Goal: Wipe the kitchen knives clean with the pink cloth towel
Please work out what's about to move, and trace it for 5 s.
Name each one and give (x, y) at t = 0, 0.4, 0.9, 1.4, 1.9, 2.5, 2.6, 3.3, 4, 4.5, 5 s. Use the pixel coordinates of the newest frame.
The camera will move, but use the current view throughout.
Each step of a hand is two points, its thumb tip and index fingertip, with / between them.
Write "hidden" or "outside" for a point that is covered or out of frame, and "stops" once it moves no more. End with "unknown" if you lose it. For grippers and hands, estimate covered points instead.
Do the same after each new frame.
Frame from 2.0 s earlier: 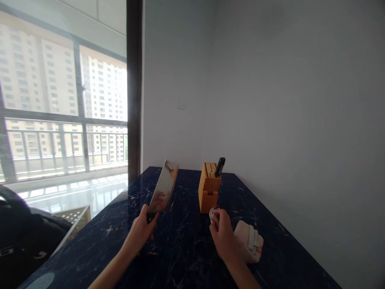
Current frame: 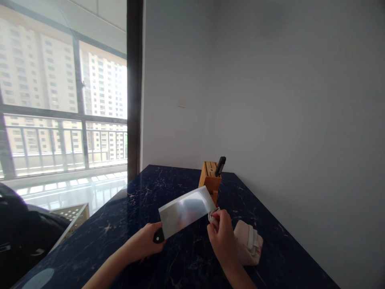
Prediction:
steel cleaver with black handle: (185, 213) (186, 221) (187, 229) (189, 229) stops
pink cloth towel: (243, 239) (243, 238) (242, 237) (222, 242) (221, 241) (226, 243) stops
left hand: (165, 240)/(166, 238) (172, 248)/(170, 237) (174, 252)/(170, 240) (176, 253)/(170, 245) stops
right hand: (214, 223)/(213, 218) (214, 221)/(212, 215) (216, 218)/(216, 212) (191, 239)/(181, 227) (190, 239)/(181, 221) (193, 233)/(185, 215) (189, 237)/(180, 218) (190, 235)/(182, 217) (191, 233)/(185, 215) (190, 234)/(183, 217) (189, 236)/(182, 218)

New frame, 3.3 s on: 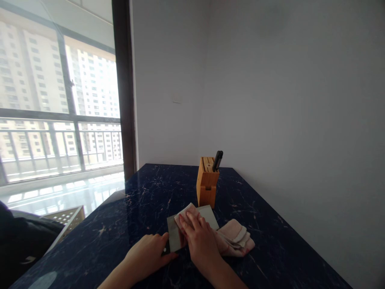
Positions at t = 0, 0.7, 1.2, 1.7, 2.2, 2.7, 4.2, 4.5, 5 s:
pink cloth towel: (223, 239) (225, 239) (225, 240) (224, 239) (225, 241) (227, 245) (225, 247) (224, 247) (217, 246)
right hand: (188, 233)/(180, 216) (190, 231)/(183, 213) (188, 232)/(180, 215) (187, 234)/(179, 216) (187, 236)/(181, 216) (187, 238)/(182, 220) (181, 244)/(176, 225) (186, 236)/(181, 220) (178, 235)/(172, 216)

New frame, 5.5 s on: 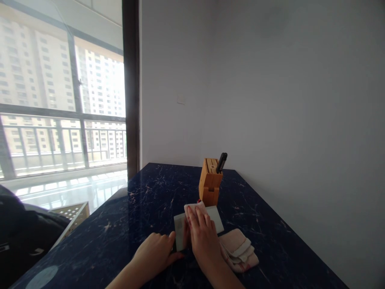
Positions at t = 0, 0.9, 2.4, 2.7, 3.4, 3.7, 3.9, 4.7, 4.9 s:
right hand: (194, 225)/(188, 206) (188, 231)/(182, 212) (191, 226)/(188, 208) (192, 225)/(190, 208) (197, 224)/(192, 207) (195, 227)/(189, 210) stops

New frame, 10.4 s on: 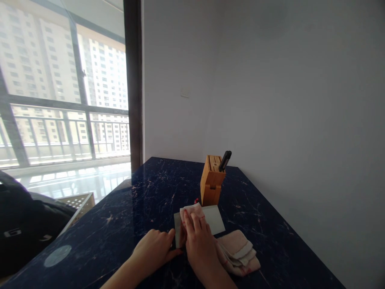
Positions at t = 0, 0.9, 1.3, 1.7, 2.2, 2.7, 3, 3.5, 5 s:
pink cloth towel: (226, 249) (226, 251) (222, 255) (223, 259) (224, 262) (226, 259) (223, 257) (225, 255) (237, 261)
right hand: (190, 231)/(184, 211) (190, 232)/(183, 211) (185, 241)/(177, 223) (185, 246)/(177, 239) (186, 246)/(177, 241) (186, 237)/(179, 219) (185, 236)/(177, 215) (188, 232)/(179, 212) (198, 233)/(189, 218)

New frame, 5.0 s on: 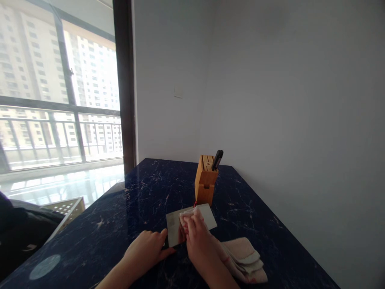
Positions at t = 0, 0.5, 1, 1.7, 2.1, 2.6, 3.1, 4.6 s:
pink cloth towel: (229, 256) (221, 255) (223, 256) (248, 252) (242, 247) (225, 241) (222, 243) (229, 250)
right hand: (191, 232)/(183, 218) (179, 246)/(171, 241) (186, 246)/(178, 245) (215, 221)/(209, 215) (208, 215)/(202, 203) (188, 230)/(178, 215) (187, 229)/(181, 210) (194, 229)/(188, 230)

